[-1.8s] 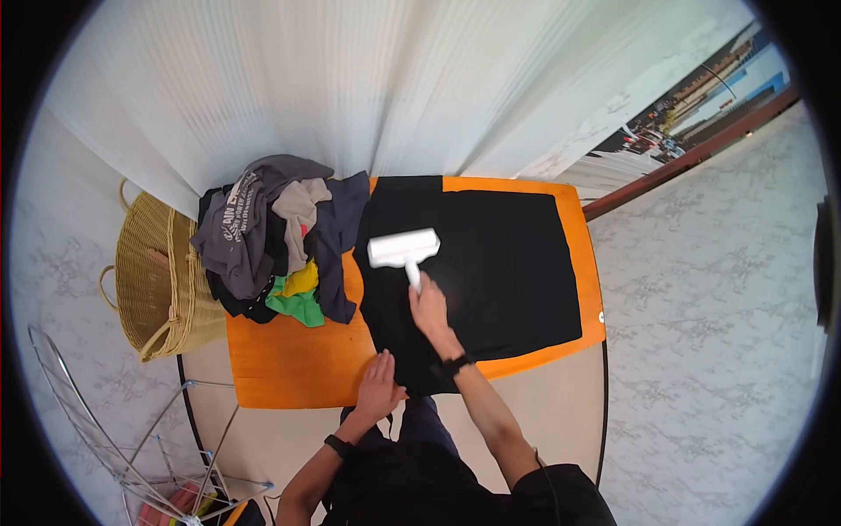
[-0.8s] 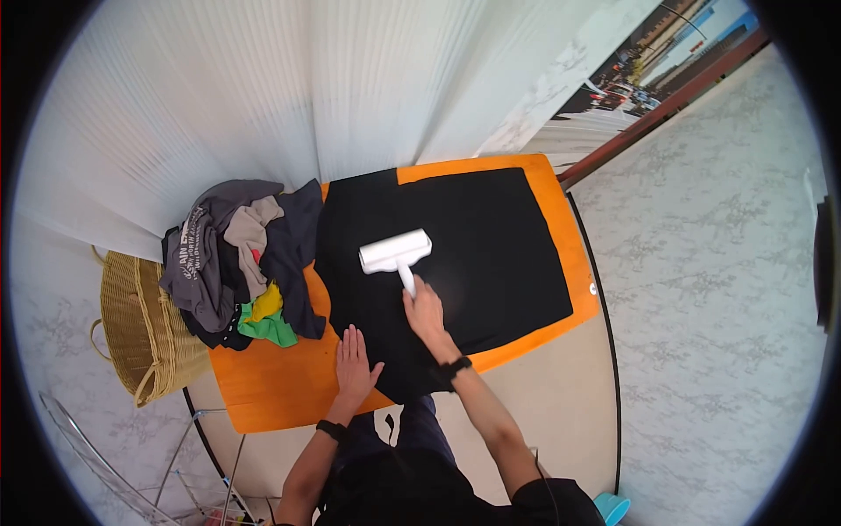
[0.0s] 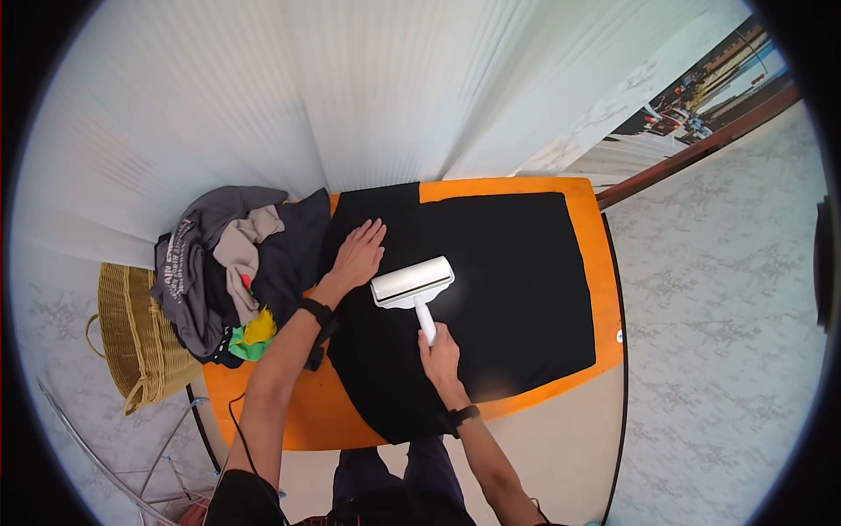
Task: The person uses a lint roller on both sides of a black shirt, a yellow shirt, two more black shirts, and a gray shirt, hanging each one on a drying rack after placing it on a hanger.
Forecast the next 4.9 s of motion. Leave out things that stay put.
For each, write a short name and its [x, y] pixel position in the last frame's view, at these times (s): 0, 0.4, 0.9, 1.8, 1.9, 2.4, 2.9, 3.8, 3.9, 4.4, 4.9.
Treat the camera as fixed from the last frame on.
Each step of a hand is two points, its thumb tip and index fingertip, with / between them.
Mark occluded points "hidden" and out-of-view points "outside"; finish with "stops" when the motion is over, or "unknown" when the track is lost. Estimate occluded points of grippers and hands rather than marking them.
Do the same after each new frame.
white lint roller: [414, 288] [418, 286] [418, 288] [415, 289] [419, 287] [407, 301] [407, 301] [409, 300] [408, 300] [434, 338] [409, 226]
black T-shirt with white logo: [463, 300] [464, 298] [462, 297] [473, 289] [476, 288] [483, 277] [472, 282] [454, 299] stops
left hand: [380, 250]/[381, 226] [376, 242]/[369, 207] [391, 241]/[395, 208] [442, 232]/[448, 197] [448, 232]/[455, 198] [436, 230]/[440, 192] [437, 230]/[438, 188] [371, 285]/[343, 244] [363, 331]/[330, 296] [395, 398]/[361, 360] [395, 403]/[360, 363]
right hand: [422, 331]/[433, 327] [424, 330]/[434, 329] [422, 331]/[433, 329] [421, 332]/[434, 328] [421, 333]/[433, 328] [456, 313]/[471, 297] [531, 210]/[549, 189] [417, 351]/[438, 340] [416, 347]/[436, 339] [447, 379]/[457, 375] [417, 263]/[428, 267]

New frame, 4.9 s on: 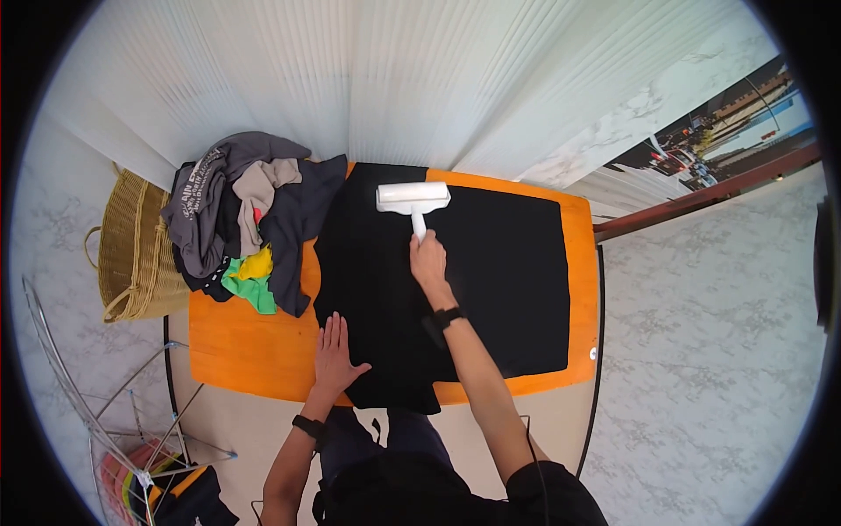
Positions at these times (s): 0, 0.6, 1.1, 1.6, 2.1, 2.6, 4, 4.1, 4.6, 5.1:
white lint roller: [414, 203] [423, 369] [457, 342] [445, 207] [453, 235] [460, 400] [479, 265] [480, 304] [498, 406] [505, 259]
right hand: [415, 235]/[424, 241] [426, 409]/[436, 405] [454, 384]/[461, 383] [446, 242]/[454, 247] [458, 272]/[466, 275] [460, 436]/[467, 432] [486, 301]/[493, 305] [485, 341]/[492, 344] [489, 441]/[494, 438] [507, 295]/[513, 299]

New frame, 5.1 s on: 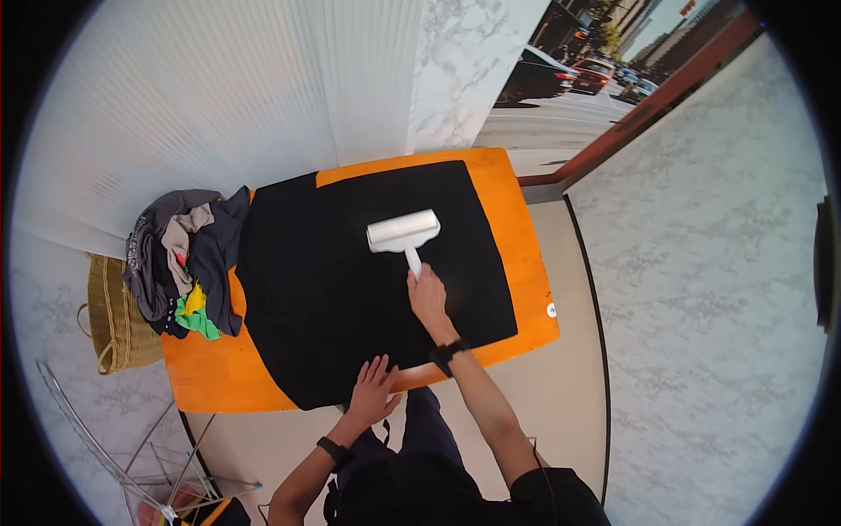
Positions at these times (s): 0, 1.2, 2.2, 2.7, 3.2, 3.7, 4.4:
white lint roller: [405, 235] [445, 380] [406, 189] [428, 247] [467, 371] [466, 262] [453, 177]
left hand: [399, 395]/[395, 367] [391, 394]/[389, 370] [432, 386]/[427, 363] [420, 381]/[415, 361] [411, 358]/[408, 329] [456, 387]/[452, 356] [457, 383]/[450, 351]
right hand: [410, 271]/[420, 274] [453, 415]/[462, 410] [413, 221]/[425, 221] [441, 280]/[450, 280] [476, 407]/[484, 400] [473, 297]/[482, 297] [462, 209]/[469, 210]

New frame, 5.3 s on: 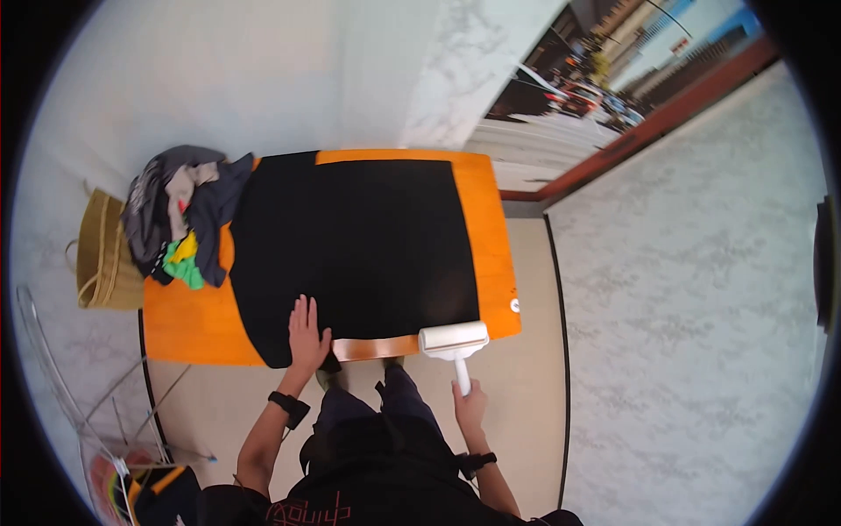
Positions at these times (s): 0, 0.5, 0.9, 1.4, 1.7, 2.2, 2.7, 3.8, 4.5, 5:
white lint roller: [455, 345] [430, 227] [427, 211] [331, 306] [279, 323] [312, 369] [303, 327] [451, 292] [494, 257] [494, 257]
black T-shirt with white logo: [350, 247] [344, 249] [343, 238] [336, 238] [336, 238] [336, 238] [336, 238] [335, 239] [347, 233] [336, 226]
left hand: [329, 331]/[315, 299] [297, 297]/[279, 274] [297, 281]/[280, 258] [243, 307]/[241, 290] [244, 316]/[244, 298] [254, 314]/[244, 294] [288, 285]/[282, 256] [277, 296]/[264, 266] [272, 299]/[258, 279] [280, 290]/[273, 267]
right hand: [455, 381]/[464, 382] [438, 259]/[454, 248] [435, 242]/[451, 229] [349, 342]/[359, 341] [295, 358]/[306, 355] [332, 401]/[344, 398] [320, 365]/[331, 361] [441, 332]/[452, 336] [419, 274]/[436, 263] [272, 247]/[302, 235]

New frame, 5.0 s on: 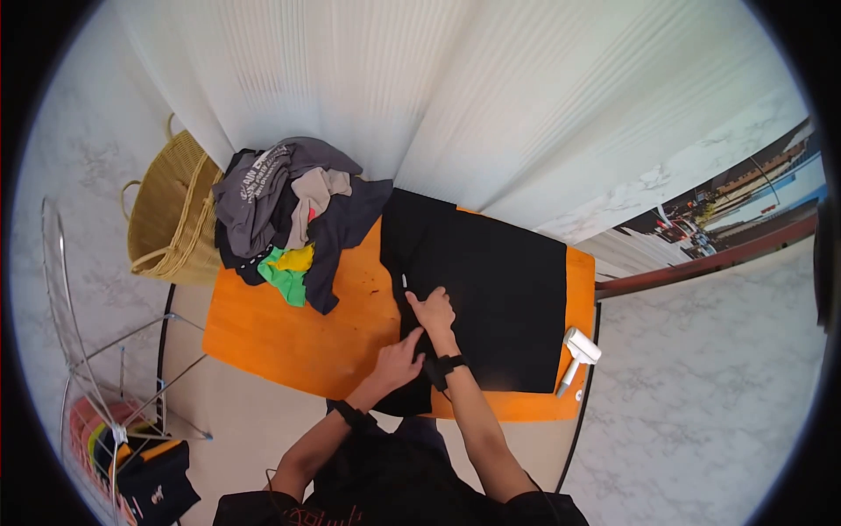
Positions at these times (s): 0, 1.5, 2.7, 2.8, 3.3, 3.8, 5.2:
black T-shirt with white logo: [476, 297] [156, 489] [106, 338] [105, 332] [107, 327] [88, 338] [107, 416]
pink hanger: hidden hidden [210, 218] [212, 217] [198, 193] [77, 235] hidden
right hand: [406, 296]/[437, 293] outside [196, 210]/[215, 206] [198, 210]/[216, 206] [186, 172]/[190, 177] [78, 229]/[80, 216] unknown

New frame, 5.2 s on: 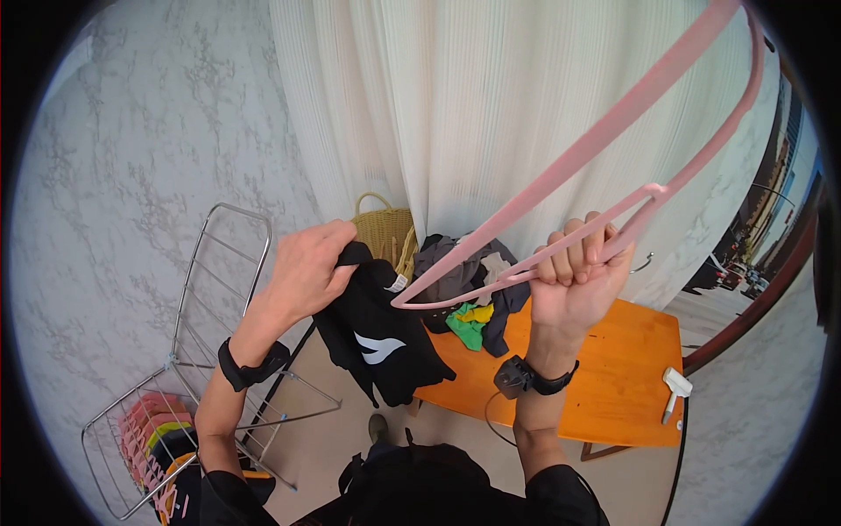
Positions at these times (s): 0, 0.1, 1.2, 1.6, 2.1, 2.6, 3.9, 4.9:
black T-shirt with white logo: [378, 337] [380, 336] [342, 320] [372, 332] [358, 338] [354, 348] [368, 366] [343, 363]
pink hanger: [598, 197] [589, 196] [393, 287] [412, 295] [395, 287] [394, 306] [374, 311] [321, 307]
left hand: [348, 260]/[346, 245] [349, 259]/[348, 245] [295, 229]/[284, 230] [329, 272]/[314, 259] [312, 330]/[303, 312] [297, 331]/[295, 323] [299, 342]/[289, 352] [243, 345]/[229, 359]
right hand: [615, 224]/[596, 264] [606, 222]/[587, 263] [445, 289]/[433, 313] [434, 282]/[439, 301] [403, 253]/[414, 276] [401, 272]/[417, 294] [439, 312]/[454, 313] [459, 319]/[467, 317]

